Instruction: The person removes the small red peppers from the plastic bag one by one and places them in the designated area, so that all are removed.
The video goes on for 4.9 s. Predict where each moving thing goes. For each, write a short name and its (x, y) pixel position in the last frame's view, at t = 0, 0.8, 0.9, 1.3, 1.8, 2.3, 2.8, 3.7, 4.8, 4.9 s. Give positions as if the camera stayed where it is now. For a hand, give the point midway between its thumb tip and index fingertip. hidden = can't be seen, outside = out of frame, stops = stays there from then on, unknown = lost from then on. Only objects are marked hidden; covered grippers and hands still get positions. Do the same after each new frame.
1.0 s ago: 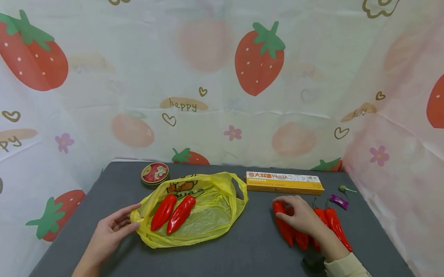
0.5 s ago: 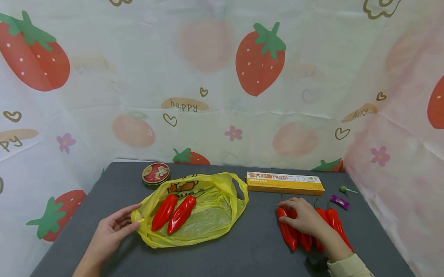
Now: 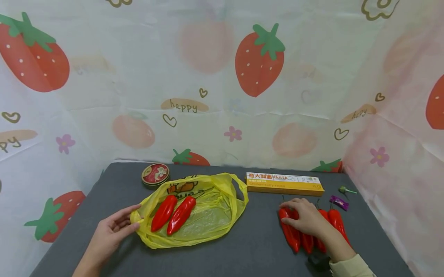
small red pepper: (181, 215) (181, 215) (181, 215) (181, 215) (181, 215) (181, 215) (180, 217) (204, 208) (263, 211) (267, 213)
left hand: (145, 207) (145, 207) (145, 207) (145, 208) (148, 216) (146, 213) stops
right hand: (274, 209) (256, 193) (249, 191) (221, 191) (200, 195) (188, 196) (182, 199) (200, 182) (255, 187) (258, 191)

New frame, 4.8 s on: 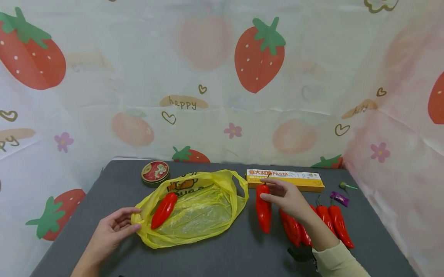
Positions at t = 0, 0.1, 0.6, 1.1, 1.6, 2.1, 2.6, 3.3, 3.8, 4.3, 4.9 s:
small red pepper: (264, 209) (268, 211) (276, 221) (277, 227) stops
small red pepper: (164, 210) (164, 210) (164, 210) (164, 210) (164, 210) (164, 210) (164, 210) (164, 211) (166, 210) (174, 204) (224, 190)
right hand: (255, 185) (259, 188) (264, 197) (263, 203) (265, 197) (244, 188) (206, 187) (171, 197) (176, 199) (185, 195) (218, 171)

